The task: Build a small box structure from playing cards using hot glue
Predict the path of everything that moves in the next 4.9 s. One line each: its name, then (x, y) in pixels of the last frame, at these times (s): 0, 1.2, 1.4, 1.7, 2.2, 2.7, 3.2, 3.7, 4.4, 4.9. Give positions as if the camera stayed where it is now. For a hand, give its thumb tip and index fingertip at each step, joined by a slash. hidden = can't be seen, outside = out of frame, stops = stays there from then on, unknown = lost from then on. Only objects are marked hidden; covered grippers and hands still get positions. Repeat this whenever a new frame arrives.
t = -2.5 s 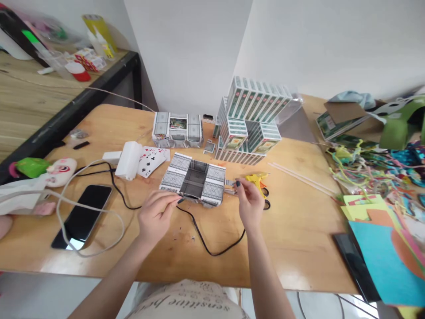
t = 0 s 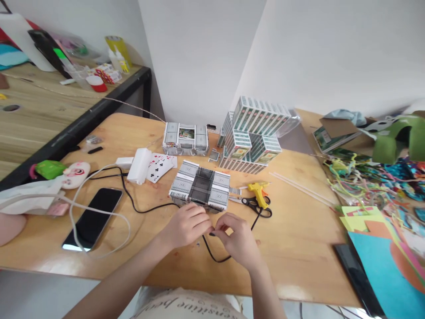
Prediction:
open playing-card box with dark center: (201, 186) (203, 186) (203, 185) (202, 186) (200, 186) (201, 184) (203, 185) (202, 185) (191, 185) (204, 181)
left hand: (213, 226)/(210, 228) (182, 201)/(190, 192) (181, 200)/(189, 193) (178, 201)/(189, 195) (181, 196)/(175, 177) (181, 193)/(176, 176) (196, 179)/(193, 155) (191, 178)/(186, 159) (168, 184)/(172, 182) (193, 210)/(190, 190)
right hand: (217, 229)/(216, 235) (221, 212)/(217, 212) (219, 207)/(215, 206) (215, 206)/(210, 205) (199, 174)/(195, 162) (199, 167)/(191, 162) (212, 184)/(229, 168) (212, 183)/(226, 168) (199, 171)/(191, 153) (229, 181)/(232, 173)

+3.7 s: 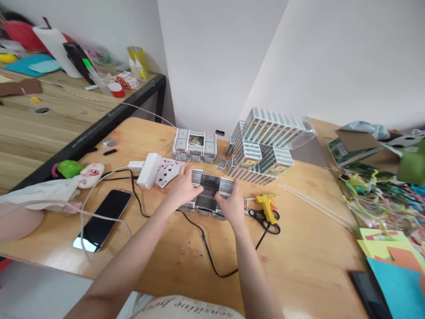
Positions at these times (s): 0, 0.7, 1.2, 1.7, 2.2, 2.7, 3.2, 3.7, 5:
open playing-card box with dark center: (209, 193) (198, 193) (211, 191) (208, 189) (201, 191) stops
yellow hot glue gun: (266, 205) (266, 205) (266, 205) (266, 205) (266, 205) (266, 205) (266, 205) (265, 201) (232, 219)
left hand: (199, 186)/(195, 166) (176, 191)/(180, 188) (199, 220)/(197, 199) (191, 186)/(185, 173) (202, 217)/(202, 207) (209, 208)/(208, 213) (210, 206)/(208, 212) (210, 207)/(209, 209) (203, 211)/(205, 218)
right hand: (219, 193)/(234, 178) (207, 179)/(200, 161) (238, 193)/(240, 184) (215, 215)/(239, 190) (230, 210)/(230, 202) (223, 213)/(224, 204) (231, 207)/(231, 202) (262, 207)/(267, 202) (228, 226)/(227, 232)

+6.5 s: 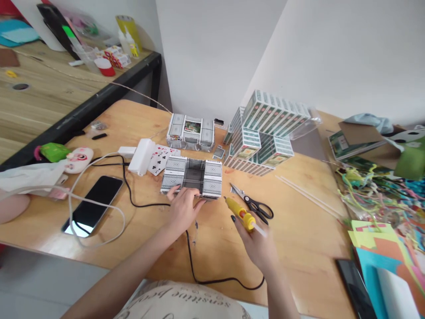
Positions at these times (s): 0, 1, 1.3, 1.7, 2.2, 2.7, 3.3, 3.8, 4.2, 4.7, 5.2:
yellow hot glue gun: (240, 213) (259, 199) stops
left hand: (202, 198)/(199, 196) (202, 199)/(209, 193) (204, 198)/(209, 194) (204, 195)/(208, 194) (203, 194)/(209, 194) (203, 194)/(209, 194) (203, 195)/(205, 201) (203, 195)/(206, 199) (204, 195)/(209, 196) stops
right hand: (238, 219)/(240, 220) (222, 205)/(218, 196) (222, 200)/(216, 199) (218, 199)/(215, 198) (220, 199)/(215, 198) (220, 200)/(214, 197) (209, 179)/(211, 165) (211, 170)/(210, 161) (211, 164)/(206, 162) stops

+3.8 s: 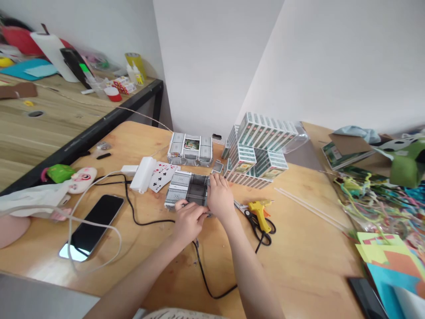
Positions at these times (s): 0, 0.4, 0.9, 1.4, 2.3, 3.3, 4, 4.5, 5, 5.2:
yellow hot glue gun: (259, 212) (259, 212) (259, 212) (259, 212) (259, 212) (259, 212) (267, 213) (272, 213) (285, 213) (287, 211)
left hand: (203, 211)/(207, 215) (205, 211)/(209, 212) (206, 209)/(210, 212) (206, 209)/(210, 212) (207, 215)/(210, 210) (186, 189)/(172, 169) (186, 195)/(171, 177) (181, 189)/(167, 174) (180, 188)/(178, 175) (177, 186)/(178, 177)
right hand: (211, 185)/(209, 176) (211, 179)/(206, 177) (210, 177)/(206, 178) (211, 177)/(207, 178) (211, 177)/(207, 176) (211, 190)/(227, 176) (214, 201)/(225, 181) (273, 220)/(284, 215) (284, 220)/(283, 217) (284, 218)/(281, 214)

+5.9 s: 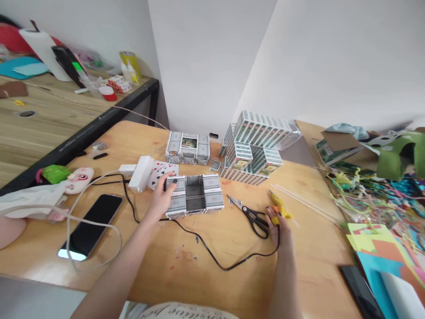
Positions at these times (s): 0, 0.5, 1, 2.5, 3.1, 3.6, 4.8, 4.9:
open playing-card box with dark center: (195, 195) (197, 195) (198, 195) (196, 181) stops
black-handled scissors: (251, 215) (251, 215) (251, 215) (246, 211) (246, 209) (247, 210) (217, 218) (214, 221)
gray-backed playing card: hidden hidden hidden (158, 179) (186, 214) (204, 209) (197, 189) (196, 186)
left hand: (174, 183)/(173, 175) (177, 180)/(178, 170) (188, 188)/(195, 176) (153, 183)/(153, 179) (178, 205)/(178, 206) (203, 201)/(204, 202) (193, 193)/(190, 200) (193, 193)/(191, 199)
right hand: (278, 215)/(275, 211) (274, 213)/(273, 217) (258, 210)/(261, 206) (257, 226)/(254, 214) (253, 222)/(256, 217) (251, 222)/(252, 223) (222, 234)/(210, 232) (218, 239)/(207, 235)

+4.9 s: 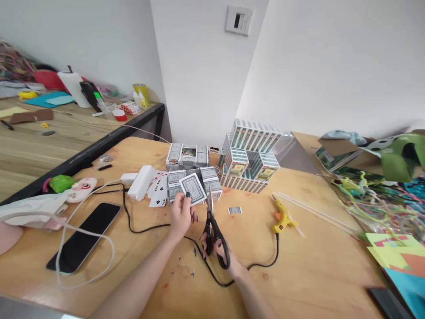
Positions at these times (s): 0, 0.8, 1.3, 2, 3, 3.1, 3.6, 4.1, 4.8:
black-handled scissors: (212, 226) (207, 233) stops
gray-backed playing card: (193, 190) (199, 195) stops
left hand: (191, 196)/(189, 203) (194, 201)/(193, 210) stops
right hand: (216, 244)/(206, 243) (210, 249)/(198, 251) (209, 251)/(199, 251) (207, 249)/(200, 251) (208, 249)/(200, 252) (207, 250)/(200, 252) (207, 249)/(201, 252) (205, 248)/(201, 251) (203, 246)/(200, 252)

